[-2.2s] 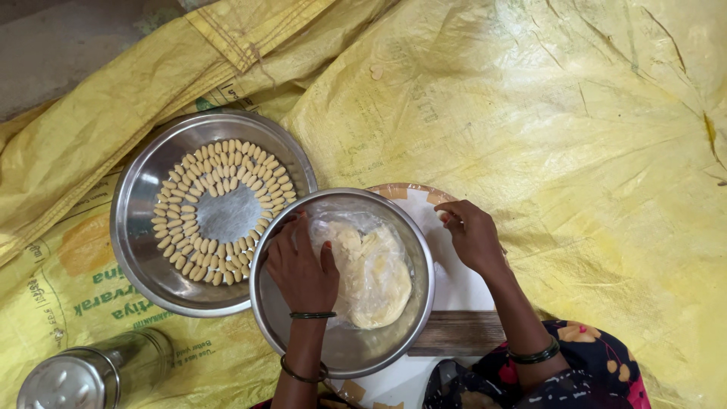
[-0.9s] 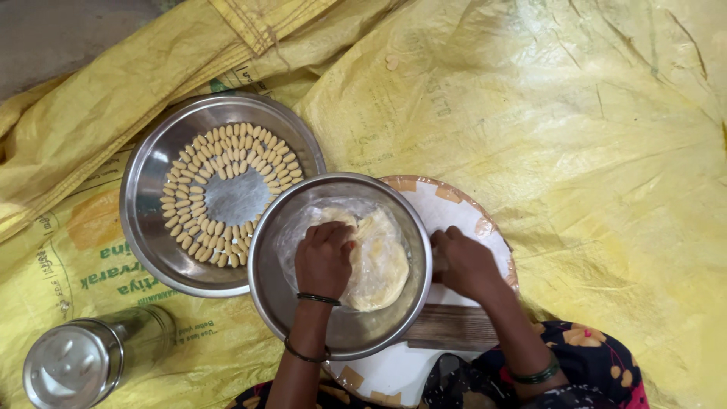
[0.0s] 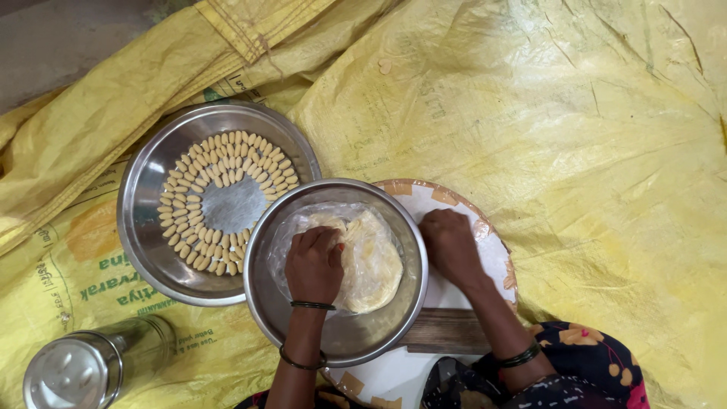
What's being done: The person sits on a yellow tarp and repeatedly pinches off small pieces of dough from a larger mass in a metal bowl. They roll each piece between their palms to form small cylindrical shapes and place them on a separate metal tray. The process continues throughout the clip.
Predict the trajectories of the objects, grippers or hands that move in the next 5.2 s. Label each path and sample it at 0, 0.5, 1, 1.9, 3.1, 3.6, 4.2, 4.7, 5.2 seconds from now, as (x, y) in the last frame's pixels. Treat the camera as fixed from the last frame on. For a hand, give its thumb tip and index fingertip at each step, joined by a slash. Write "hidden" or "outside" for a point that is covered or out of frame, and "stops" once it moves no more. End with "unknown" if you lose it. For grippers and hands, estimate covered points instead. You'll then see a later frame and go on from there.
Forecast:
left hand: (339, 246)/(337, 231) (345, 249)/(346, 231) (357, 256)/(355, 227) (364, 266)/(361, 223) (367, 257)/(368, 243) stops
right hand: (424, 237)/(421, 231) (446, 208)/(444, 199) (373, 257)/(360, 243) (378, 260)/(361, 248) (381, 252)/(374, 246) (386, 248)/(376, 243) (388, 249)/(378, 243) (386, 249)/(376, 240) (383, 251)/(373, 237)

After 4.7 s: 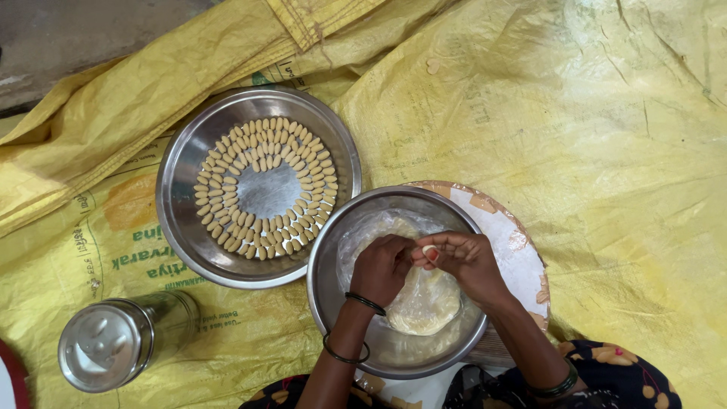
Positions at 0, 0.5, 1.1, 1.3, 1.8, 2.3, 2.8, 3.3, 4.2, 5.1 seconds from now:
small dough ball: (428, 250) (423, 249) (404, 257) (401, 257) (394, 257) (387, 257) hidden hidden (405, 262) hidden
left hand: (407, 260)/(411, 247) (409, 259)/(412, 247) (348, 217)/(394, 196) (342, 210)/(400, 182) (336, 217)/(400, 183) (325, 216)/(389, 178) (328, 215)/(394, 178) (331, 220)/(395, 184) (345, 223)/(412, 190) (320, 224)/(392, 182)
right hand: (430, 253)/(420, 242) (428, 254)/(419, 239) (411, 273)/(405, 248) (395, 300)/(391, 263) (402, 294)/(394, 251) (407, 291)/(389, 260) (403, 306)/(382, 274) (405, 293)/(398, 250) (406, 291)/(407, 264) (429, 311)/(393, 269)

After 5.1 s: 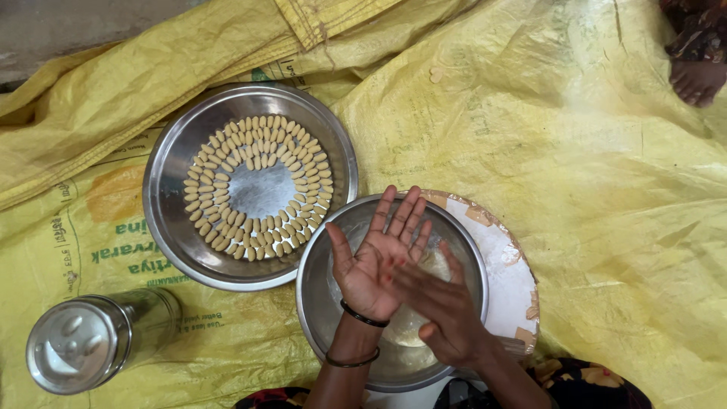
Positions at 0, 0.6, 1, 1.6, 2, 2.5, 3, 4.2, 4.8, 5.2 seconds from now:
small dough ball: hidden hidden hidden (390, 266) (387, 268) (386, 271) (400, 277) (491, 238) (485, 237) (479, 236)
left hand: (322, 225)/(395, 187) (333, 227)/(401, 192) (329, 226)/(398, 191) (324, 226)/(390, 189) (329, 225)/(397, 190) (324, 226)/(397, 188) (337, 225)/(415, 194) (457, 269)/(461, 225) (372, 237)/(385, 218) (354, 268)/(355, 228)
right hand: (430, 320)/(392, 275) (401, 327)/(403, 250) (400, 324)/(395, 257) (406, 306)/(395, 261) (408, 305)/(394, 260) (411, 306)/(385, 270) (408, 285)/(402, 259) (499, 245)/(489, 229) (457, 279)/(457, 251) (405, 286)/(396, 272)

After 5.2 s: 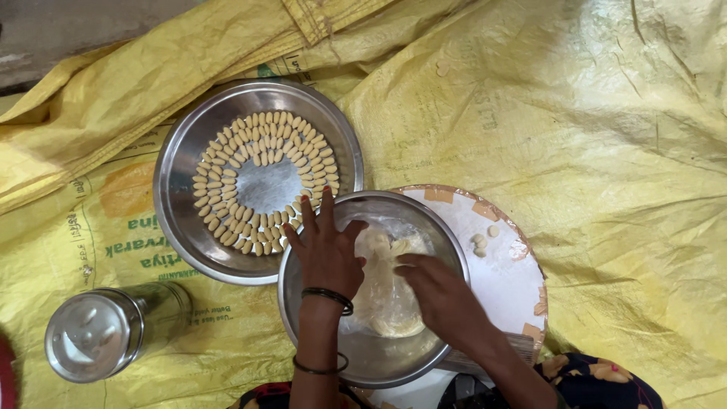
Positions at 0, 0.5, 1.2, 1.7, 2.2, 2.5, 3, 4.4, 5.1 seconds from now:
small dough ball: hidden hidden hidden hidden hidden hidden (418, 257) (378, 267) (380, 270)
left hand: (360, 262)/(361, 222) (383, 246)/(394, 219) (387, 251)/(399, 220) (397, 259)/(402, 255) (398, 273)/(402, 260) (410, 272)/(406, 258) (406, 271)/(405, 251) (317, 224)/(386, 185) (315, 221)/(387, 183)
right hand: (411, 281)/(402, 266) (401, 282)/(393, 261) (418, 281)/(396, 262) (418, 269)/(406, 260) (414, 269)/(404, 258) (417, 270)/(402, 261) (419, 260)/(414, 246) (387, 305)/(383, 263) (396, 319)/(375, 284)

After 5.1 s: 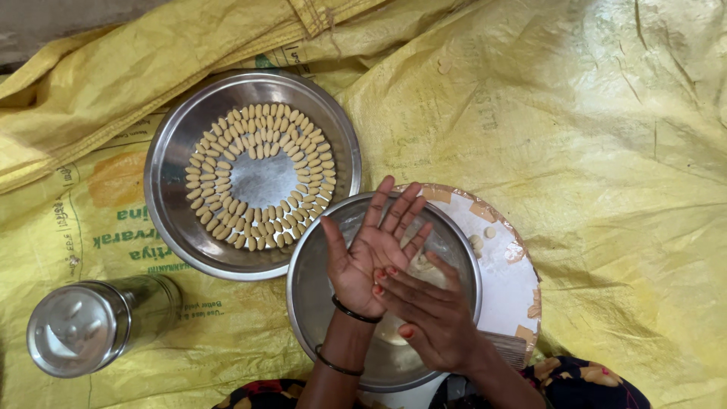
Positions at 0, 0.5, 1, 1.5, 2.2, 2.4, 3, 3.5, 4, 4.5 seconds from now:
small dough ball: (385, 272) (387, 275) (396, 276) (404, 277) hidden hidden hidden (393, 268) stops
left hand: (320, 221)/(393, 183) (319, 226)/(394, 184) (331, 223)/(406, 187) (353, 223)/(427, 194) (324, 222)/(398, 184) (330, 225)/(404, 186) (332, 222)/(406, 186) (329, 224)/(404, 186) (328, 222)/(402, 186) (320, 223)/(395, 183)
right hand: (401, 321)/(379, 285) (407, 308)/(389, 271) (400, 310)/(386, 269) (407, 294)/(409, 280) (397, 328)/(381, 287) (401, 307)/(395, 266) (405, 321)/(387, 283) (406, 306)/(399, 264) (399, 321)/(386, 278) (409, 305)/(393, 265)

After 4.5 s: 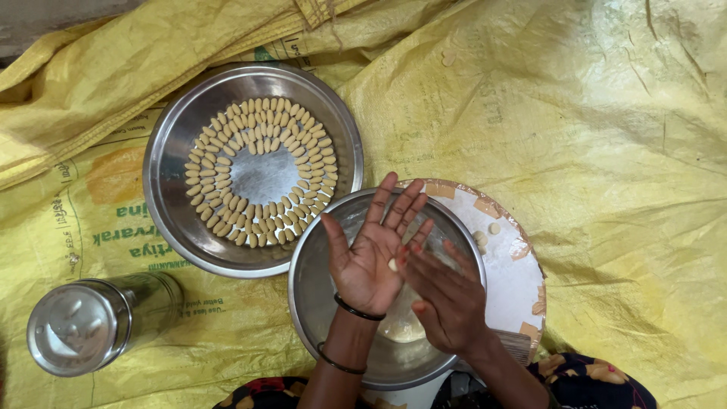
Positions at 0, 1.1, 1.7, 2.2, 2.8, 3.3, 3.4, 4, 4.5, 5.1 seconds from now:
small dough ball: (394, 265) (406, 269) (503, 224) (495, 223) (484, 223) stops
left hand: (318, 217)/(396, 177) (344, 218)/(423, 186) (370, 215)/(409, 191) (398, 219)/(412, 208) (401, 266)/(412, 234) (402, 283)/(412, 241) (404, 278)/(414, 239) (411, 283)/(415, 240) (409, 278)/(414, 242) (407, 277)/(414, 241)
right hand: (410, 302)/(394, 261) (411, 280)/(412, 254) (500, 223)/(502, 217) (503, 228)/(498, 213) (416, 271)/(410, 250) (419, 269)/(409, 261) (413, 271)/(410, 262) (425, 273)/(411, 256) (415, 264)/(416, 256) (418, 267)/(416, 263)

